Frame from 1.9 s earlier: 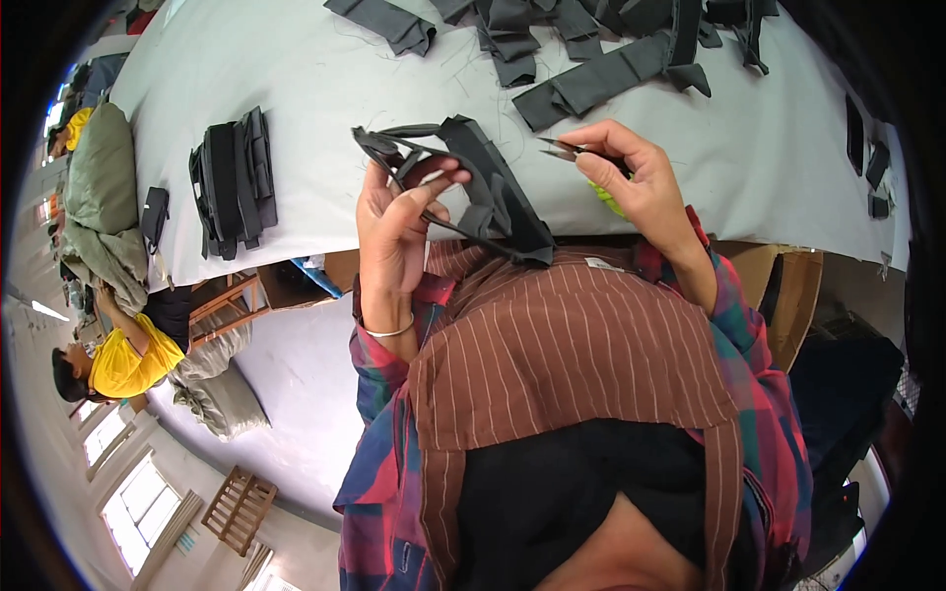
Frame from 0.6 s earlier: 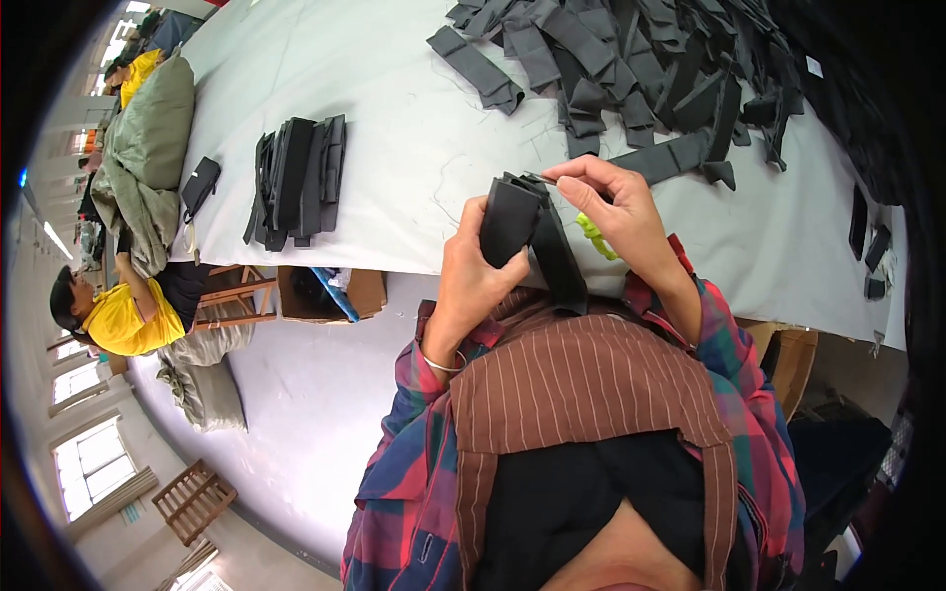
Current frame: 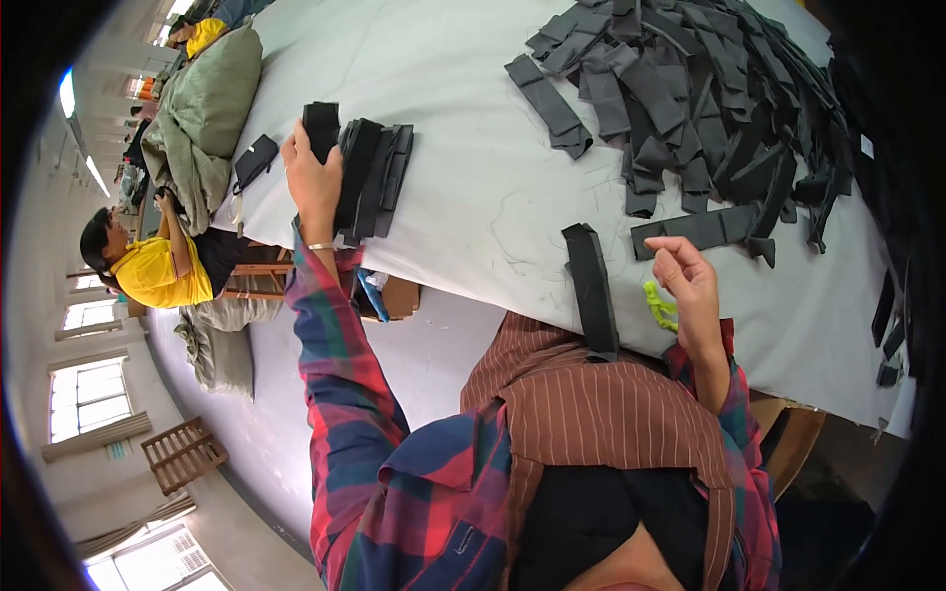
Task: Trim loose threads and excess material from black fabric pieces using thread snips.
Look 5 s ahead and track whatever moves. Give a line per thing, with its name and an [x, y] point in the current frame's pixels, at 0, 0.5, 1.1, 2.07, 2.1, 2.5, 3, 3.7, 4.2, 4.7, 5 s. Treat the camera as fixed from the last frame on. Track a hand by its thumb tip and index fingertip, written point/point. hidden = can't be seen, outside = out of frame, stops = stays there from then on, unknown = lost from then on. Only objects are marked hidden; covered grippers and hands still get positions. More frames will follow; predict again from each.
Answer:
black thread snips with green cord: [661, 254] [657, 264] [637, 276] [629, 265] [629, 265] [632, 266] [638, 269] [636, 274] [631, 270] [617, 267] [642, 254]
black fabric strip: [321, 133] [350, 173] stops
black fabric strip: [591, 291] [591, 291] [599, 305] [591, 299] [591, 298] [594, 298] [593, 299] [595, 299] [599, 299] [605, 306] [619, 313]
left hand: [337, 145]/[296, 118] [479, 205]/[473, 183] [589, 290]/[583, 258] [580, 272]/[585, 248] [580, 271]/[585, 248] [581, 271]/[588, 247] [583, 274]/[590, 249] [585, 277]/[589, 247] [593, 280]/[593, 249] [605, 292]/[605, 260] [614, 315]/[616, 272]
right hand: [657, 252]/[645, 245] [647, 263]/[642, 258] [625, 279]/[626, 266] [627, 273]/[633, 256] [627, 272]/[633, 255] [622, 275]/[628, 256] [631, 272]/[638, 260] [627, 276]/[636, 267] [629, 275]/[638, 268] [614, 274]/[626, 268] [619, 257]/[628, 246]

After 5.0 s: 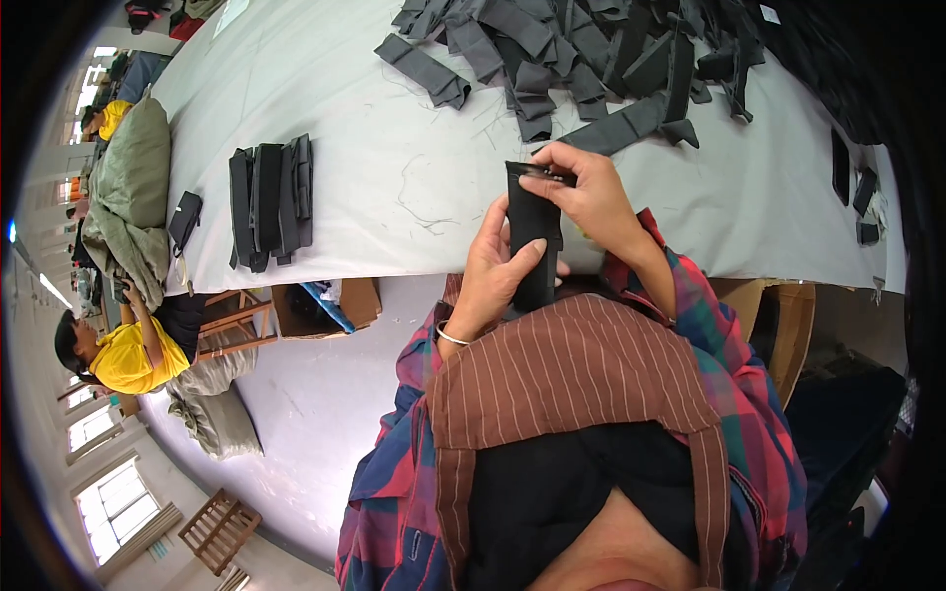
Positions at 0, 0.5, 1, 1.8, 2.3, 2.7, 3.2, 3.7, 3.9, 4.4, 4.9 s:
black thread snips with green cord: [550, 174] [571, 124] [544, 204] [550, 201] [540, 211] [540, 209] [542, 211] [545, 210] [561, 197] [539, 226] [563, 201]
black fabric strip: [534, 233] [542, 215] [515, 215] [496, 201] [495, 204] [493, 202] [486, 201] [484, 202] [480, 205] [490, 211] [491, 208]
left hand: [541, 242]/[532, 201] [540, 257]/[555, 245] [517, 233]/[527, 221] [503, 231]/[509, 217] [496, 230]/[503, 217] [498, 228]/[505, 216] [502, 231]/[506, 207] [505, 233]/[501, 201] [497, 229]/[495, 200] [495, 228]/[497, 201] [497, 222]/[500, 207]
right hand: [527, 184]/[535, 172] [552, 124]/[560, 117] [543, 210]/[542, 196] [545, 207]/[548, 197] [537, 218]/[543, 206] [539, 217]/[540, 202] [537, 216]/[540, 202] [537, 214]/[542, 204] [549, 202]/[556, 192] [527, 233]/[534, 222] [548, 214]/[553, 194]

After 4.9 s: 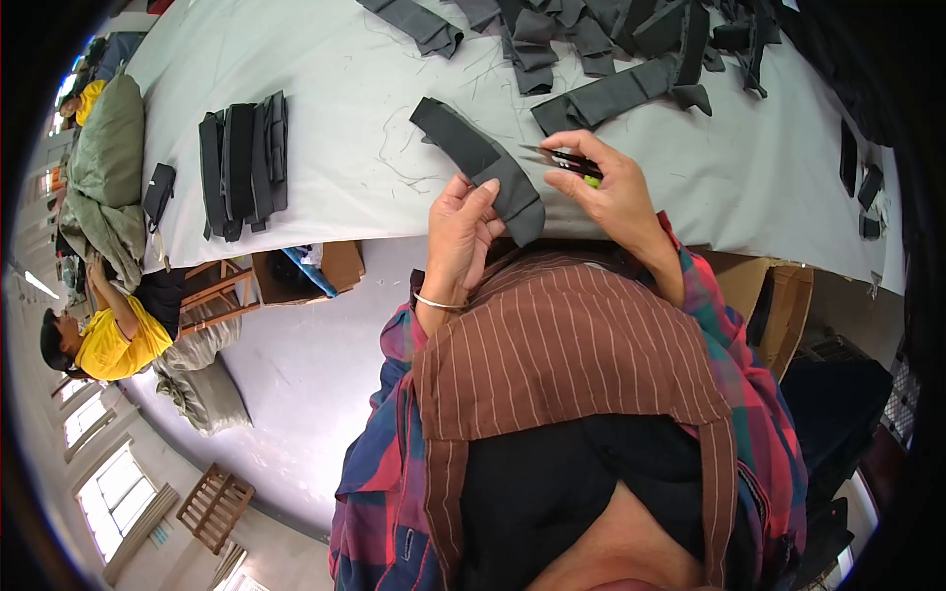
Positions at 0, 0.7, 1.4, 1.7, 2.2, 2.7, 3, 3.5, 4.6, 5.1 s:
black thread snips with green cord: [563, 160] [585, 175] [558, 182] [554, 181] [539, 130] [546, 133] [523, 135] [523, 165] [476, 191] [511, 133]
black fabric strip: [482, 165] [476, 162] [477, 159] [480, 163] [500, 211] [490, 206] [497, 206] [480, 212] [487, 218] [491, 203]
left hand: [489, 181]/[492, 164] [485, 177]/[484, 171] [474, 179]/[482, 158] [473, 174]/[481, 159] [486, 163]/[495, 137] [463, 154]/[479, 132] [459, 145]/[473, 127] [435, 147]/[449, 145] [445, 145]/[452, 147] [461, 149]/[488, 137]
right hand: [547, 173]/[552, 152] [571, 186]/[572, 170] [547, 193]/[546, 180] [537, 197]/[537, 174] [515, 140]/[516, 148] [538, 150]/[531, 113] [502, 146]/[506, 132] [519, 176]/[513, 152] [478, 198]/[488, 183] [489, 139]/[489, 118]

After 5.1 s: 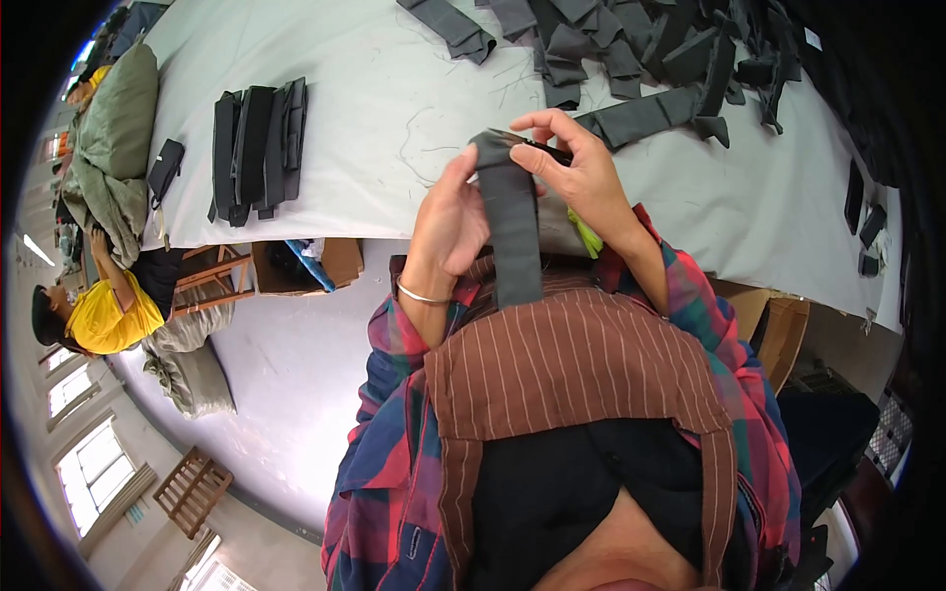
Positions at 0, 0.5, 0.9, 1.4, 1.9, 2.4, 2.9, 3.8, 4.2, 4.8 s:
black thread snips with green cord: [538, 148] [574, 101] [586, 146] [619, 106] [569, 131] [592, 131] [576, 164] [559, 165] [587, 160] [534, 223]
black fabric strip: [510, 214] [523, 205] [503, 193] [519, 197] [518, 196] [536, 216] [528, 215] [551, 223] [530, 198] [531, 171]
left hand: [487, 158]/[513, 149] [532, 192]/[534, 172] [512, 193]/[504, 165] [525, 211]/[510, 161] [530, 219]/[514, 179] [531, 209]/[523, 170] [520, 201]/[510, 169] [557, 233]/[552, 190] [532, 206]/[514, 167] [523, 193]/[519, 181]
right hand: [516, 151]/[517, 130] [538, 128]/[536, 107] [536, 185]/[521, 168] [579, 120]/[569, 109] [546, 145]/[532, 138] [565, 144]/[553, 124] [574, 167]/[562, 157] [549, 196]/[540, 177] [561, 168]/[581, 173] [547, 214]/[547, 205]

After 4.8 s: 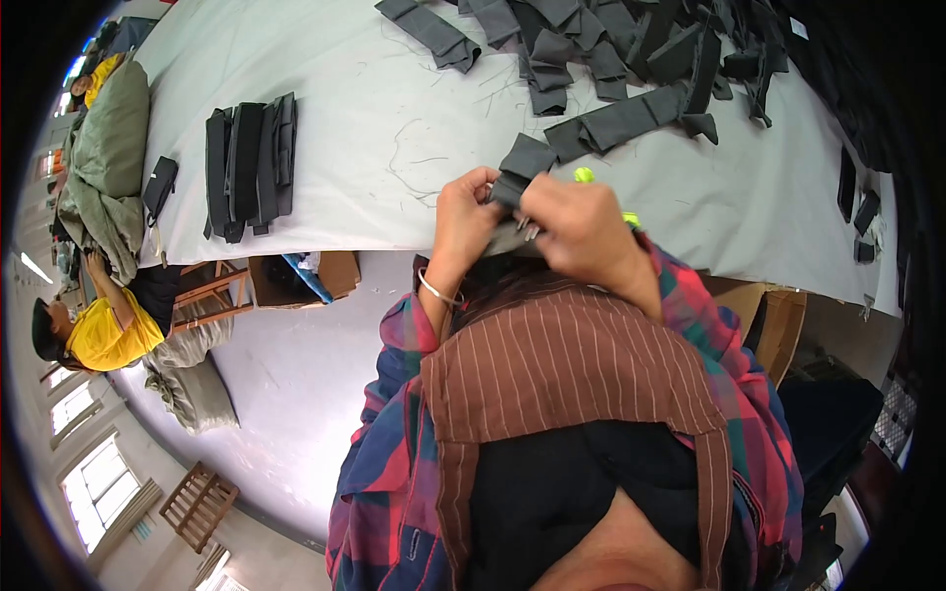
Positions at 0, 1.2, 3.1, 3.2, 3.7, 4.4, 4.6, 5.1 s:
black thread snips with green cord: [523, 229] [532, 235] [536, 114] [532, 146] [525, 201] [537, 180] [515, 200] [521, 155]
black fabric strip: [519, 177] [469, 186] [480, 253] [481, 257] [479, 252] [483, 253] [489, 257] [499, 240]
left hand: [512, 200]/[508, 188] [454, 172]/[422, 165] [485, 224]/[495, 194] [476, 222]/[495, 201] [462, 219]/[487, 203] [473, 208]/[494, 195] [474, 206]/[488, 192] [502, 218]/[505, 193]
right hand: [536, 220]/[535, 211] [524, 232]/[531, 230] [509, 139]/[510, 144] [515, 160]/[515, 145] [514, 215]/[514, 198] [521, 195]/[518, 177] [515, 202]/[503, 184] [498, 151]/[501, 149]

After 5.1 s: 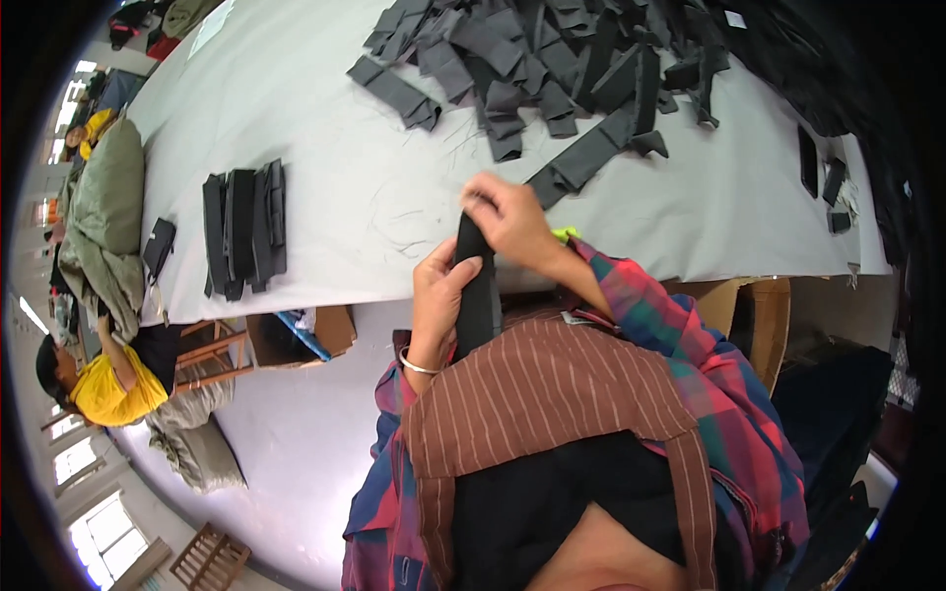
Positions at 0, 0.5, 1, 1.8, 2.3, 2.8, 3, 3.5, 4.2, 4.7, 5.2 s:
black thread snips with green cord: [486, 201] [508, 187] [478, 296] [500, 260] [503, 202] [503, 212] [497, 219] [486, 219] [481, 222] [490, 191] [511, 196]
black fabric strip: [476, 281] [472, 277] [463, 244] [474, 223] [474, 225] [473, 232] [474, 232] [476, 233] [475, 234] [475, 234] [480, 246]
left hand: [476, 261]/[477, 238] [473, 257]/[475, 231] [451, 243]/[436, 235] [451, 230]/[478, 232] [465, 235]/[480, 228] [464, 242]/[464, 229] [465, 242]/[463, 229] [467, 242]/[466, 227] [466, 242]/[465, 229] [467, 243]/[466, 230] [471, 255]/[470, 241]
right hand: [466, 199]/[468, 197] [492, 201]/[499, 191] [495, 277]/[479, 271] [500, 259]/[485, 247] [484, 210]/[474, 203] [500, 223]/[484, 202] [502, 228]/[490, 210] [494, 224]/[483, 212] [488, 224]/[478, 215] [482, 207]/[483, 195] [484, 209]/[487, 196]

